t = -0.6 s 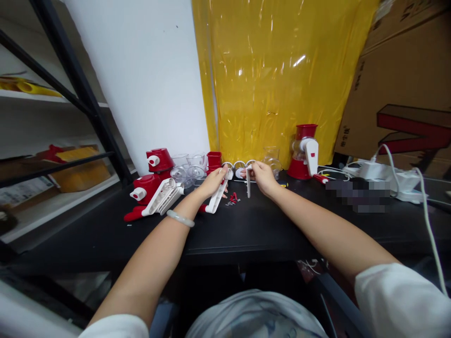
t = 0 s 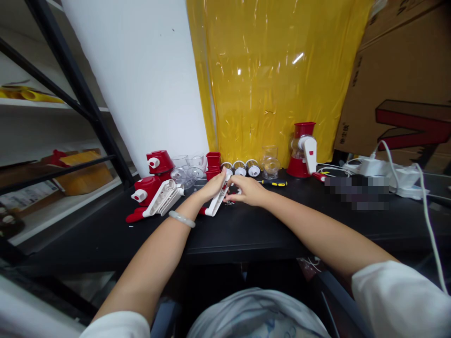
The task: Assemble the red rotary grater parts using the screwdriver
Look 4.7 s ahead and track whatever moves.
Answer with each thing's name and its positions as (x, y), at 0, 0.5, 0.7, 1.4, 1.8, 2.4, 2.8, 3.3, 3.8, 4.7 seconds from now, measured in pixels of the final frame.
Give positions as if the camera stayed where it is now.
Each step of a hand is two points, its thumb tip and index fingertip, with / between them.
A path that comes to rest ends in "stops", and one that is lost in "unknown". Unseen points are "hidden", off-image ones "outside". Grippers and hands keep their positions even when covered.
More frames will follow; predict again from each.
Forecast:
left hand: (228, 166)/(231, 183) (229, 168)/(236, 184) (229, 168)/(238, 184) (232, 170)/(241, 183) (237, 194)/(234, 191) (235, 192)/(233, 190) (236, 189)/(232, 189) (233, 189)/(232, 189) (234, 188)/(231, 189) (230, 189)/(228, 191)
right hand: (226, 200)/(228, 190) (229, 193)/(225, 191) (228, 192)/(226, 190) (230, 192)/(228, 191) (237, 185)/(234, 184) (237, 185)/(234, 185) (236, 185)/(233, 185) (237, 186)/(233, 185) (235, 186)/(233, 185) (238, 197)/(235, 196)

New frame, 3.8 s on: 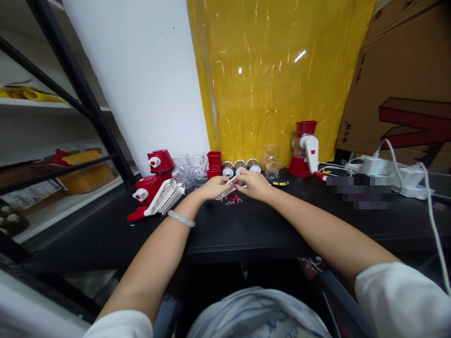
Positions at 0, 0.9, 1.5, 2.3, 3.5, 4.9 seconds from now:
right hand: (236, 186)/(234, 184) (239, 196)/(236, 196) (240, 181)/(238, 172) (237, 187)/(238, 180) (237, 189)/(237, 184) (239, 190)/(238, 186)

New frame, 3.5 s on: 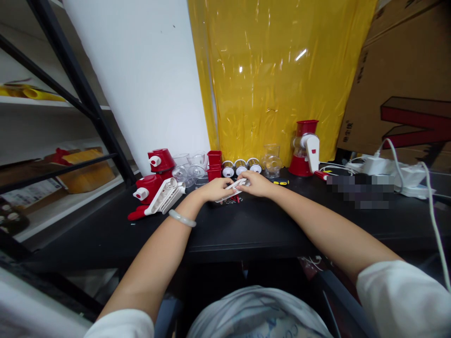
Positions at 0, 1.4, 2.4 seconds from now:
flat white handle cover strip: (235, 183) (236, 185) (266, 195)
right hand: (238, 188)/(238, 183) (240, 189)/(239, 185) (241, 170)/(249, 179)

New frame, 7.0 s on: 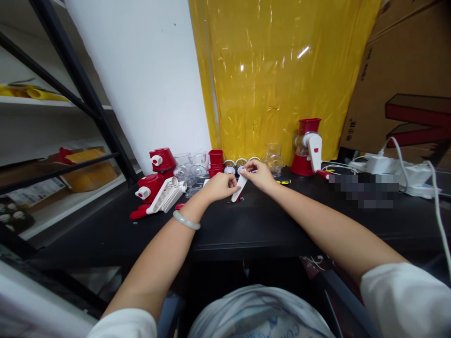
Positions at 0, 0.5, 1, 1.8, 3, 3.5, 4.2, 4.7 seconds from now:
flat white handle cover strip: (239, 189) (213, 189) hidden hidden hidden hidden hidden hidden
left hand: (239, 188)/(236, 189) (212, 189)/(211, 188) (207, 198)/(208, 197) (213, 192)/(208, 174) (208, 193)/(207, 179) stops

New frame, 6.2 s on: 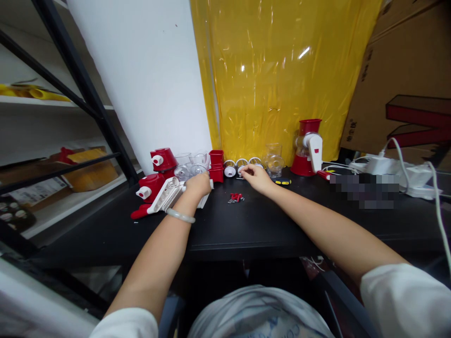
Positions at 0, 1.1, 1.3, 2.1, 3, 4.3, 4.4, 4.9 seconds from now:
clear plastic grater housing: (274, 160) (274, 160) (274, 160) (274, 160) (274, 160) (274, 157) (273, 156) (245, 157)
left hand: (207, 187)/(207, 179) (207, 191)/(207, 182) (206, 192)/(207, 186) (207, 188)/(207, 182) (212, 183)/(206, 180) (234, 181)/(234, 179) (233, 181)/(233, 179) (227, 174)/(228, 148)
right hand: (241, 173)/(240, 174) (241, 173)/(240, 174) (241, 173)/(240, 174) (241, 173)/(240, 174) (241, 173)/(240, 175) (268, 166)/(280, 159) (270, 166)/(281, 156) (252, 169)/(246, 151)

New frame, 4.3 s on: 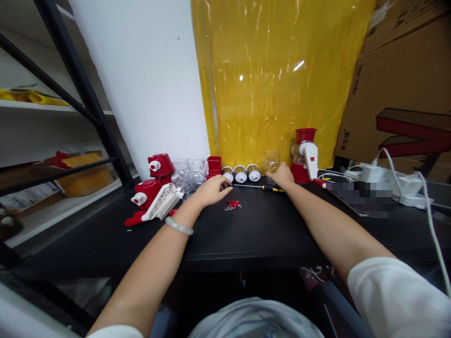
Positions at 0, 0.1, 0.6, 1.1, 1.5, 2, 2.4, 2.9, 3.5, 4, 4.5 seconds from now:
clear plastic grater housing: (272, 164) (271, 164) (244, 164) (231, 173) (237, 168) (236, 169) (236, 169) (235, 170) stops
left hand: (232, 188)/(232, 186) (231, 188)/(231, 185) (225, 181)/(226, 155) (221, 179)/(222, 160) (234, 184)/(226, 169) (235, 187)/(227, 173) (234, 186)/(227, 173) (231, 187)/(225, 172) stops
right hand: (266, 173)/(278, 166) (267, 173)/(279, 163) (250, 176)/(244, 158) (234, 186)/(233, 162) (237, 179)/(244, 151) (238, 178)/(242, 153) (240, 175)/(243, 155) (241, 174)/(242, 158) (238, 177)/(249, 158) (237, 179)/(248, 164) (237, 180)/(249, 168)

